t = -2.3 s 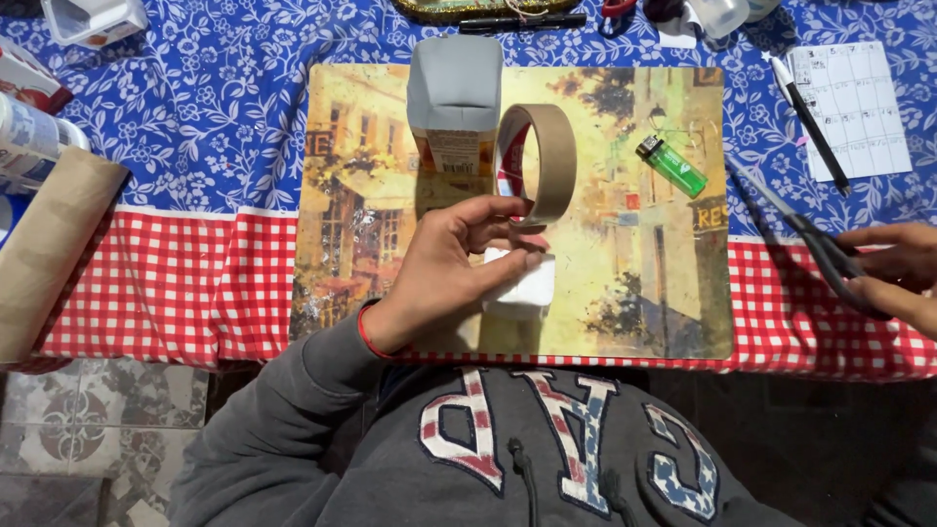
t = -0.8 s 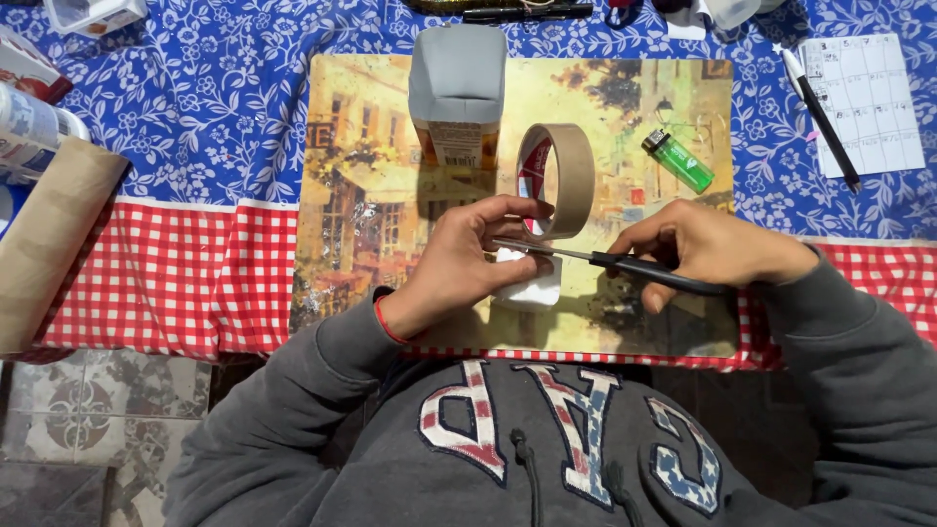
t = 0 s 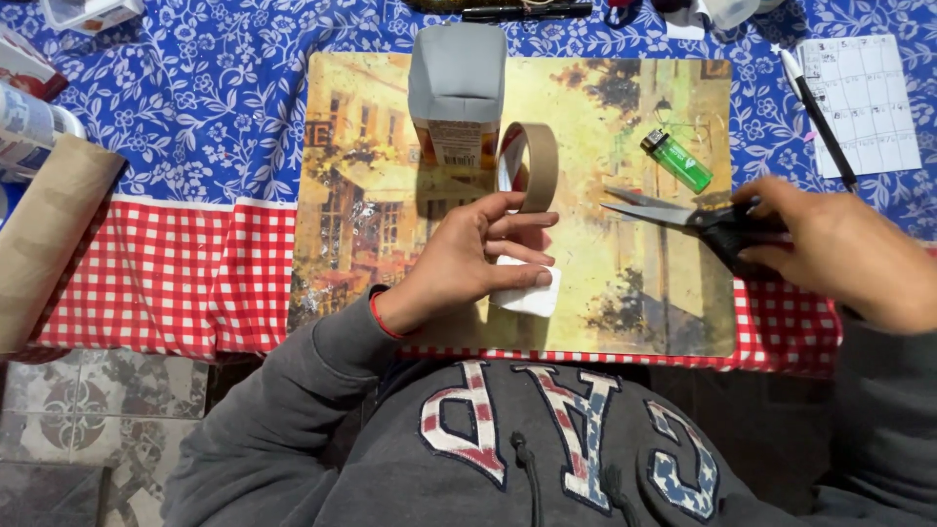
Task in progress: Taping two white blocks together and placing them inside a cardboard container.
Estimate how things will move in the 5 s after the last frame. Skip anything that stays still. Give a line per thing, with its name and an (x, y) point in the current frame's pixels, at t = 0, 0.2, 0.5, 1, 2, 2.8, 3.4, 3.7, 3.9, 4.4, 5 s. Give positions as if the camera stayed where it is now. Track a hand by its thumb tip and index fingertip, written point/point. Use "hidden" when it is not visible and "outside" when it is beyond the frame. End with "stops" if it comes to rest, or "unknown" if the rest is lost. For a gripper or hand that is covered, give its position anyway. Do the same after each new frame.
black-handled scissors: (706, 221) (750, 234) stops
brown tape roll: (527, 170) (525, 166) (520, 160) (517, 164) (452, 196) (377, 205) stops
taped white foam blocks: (526, 287) (525, 284) (532, 284) (530, 284) (619, 266) (589, 254) (572, 241) (564, 234) (574, 222) (593, 230) (588, 198)
left hand: (541, 274)/(530, 195) (541, 273)/(529, 192) (538, 276)/(532, 191) (545, 279)/(530, 190) (451, 250)/(454, 224) (574, 369)/(583, 184) (619, 302)/(613, 128) (555, 260)/(588, 87) (553, 256)/(594, 83) (560, 271)/(616, 125) (616, 294)/(575, 128)
right hand: (741, 262)/(742, 198) (652, 282)/(644, 233) (537, 321)/(551, 271) (541, 306)/(549, 258) (601, 302)/(625, 239) (603, 265)/(564, 180) (582, 129)/(546, 111) (529, 199)/(544, 150) (531, 179)/(556, 105) (710, 133)/(560, 57) (770, 155)/(609, 108)

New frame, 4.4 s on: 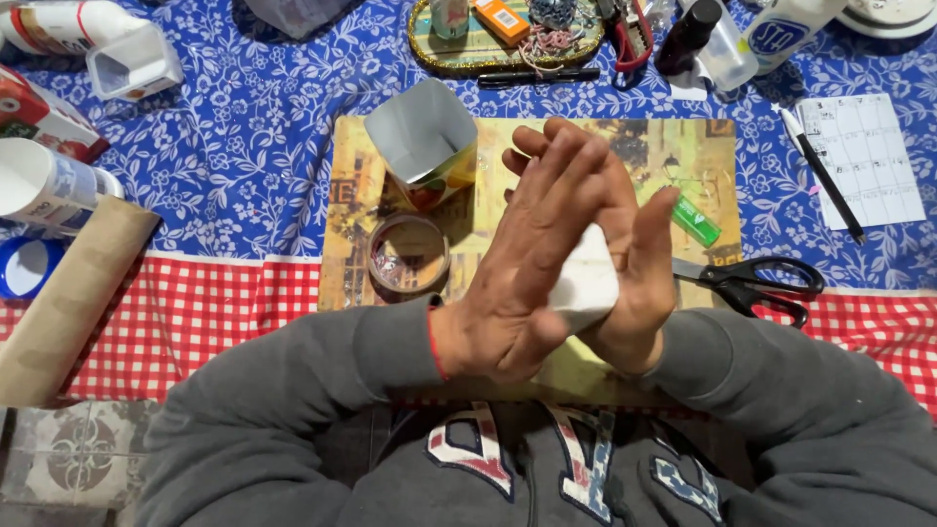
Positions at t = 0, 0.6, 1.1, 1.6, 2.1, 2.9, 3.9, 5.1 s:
taped white foam blocks: (583, 278) (580, 253) (606, 148) (743, 120) (600, 236) (563, 244) (593, 258) (596, 259)
open juice carton: (423, 142) (423, 142) (423, 142) (568, 176) (577, 249) (575, 231) (611, 243) (606, 245)
left hand: (556, 311)/(594, 198) (608, 333)/(564, 200) (498, 194)/(406, 14) (541, 213)/(563, 127) (564, 302)/(573, 173) (559, 295)/(554, 205) (550, 300)/(586, 202) (559, 297)/(579, 201)
right hand: (666, 204)/(551, 145) (720, 218)/(595, 181) (595, 175)/(600, 58) (730, 201)/(793, 65) (635, 278)/(630, 198) (572, 288)/(565, 238) (627, 309)/(604, 231) (613, 321)/(614, 228)

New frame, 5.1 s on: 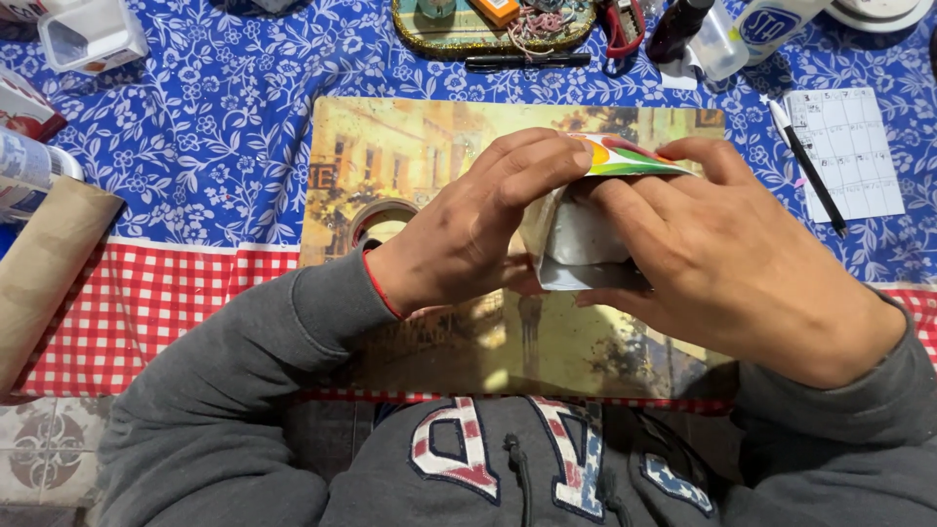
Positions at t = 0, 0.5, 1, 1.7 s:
taped white foam blocks: (586, 234) (583, 245) (588, 256) (602, 257)
left hand: (546, 274)/(571, 170) (539, 263)/(582, 186) (545, 267)/(580, 228) (568, 281)/(586, 231)
right hand: (601, 298)/(604, 202) (610, 310)/(604, 218) (607, 308)/(613, 231) (629, 315)/(637, 243)

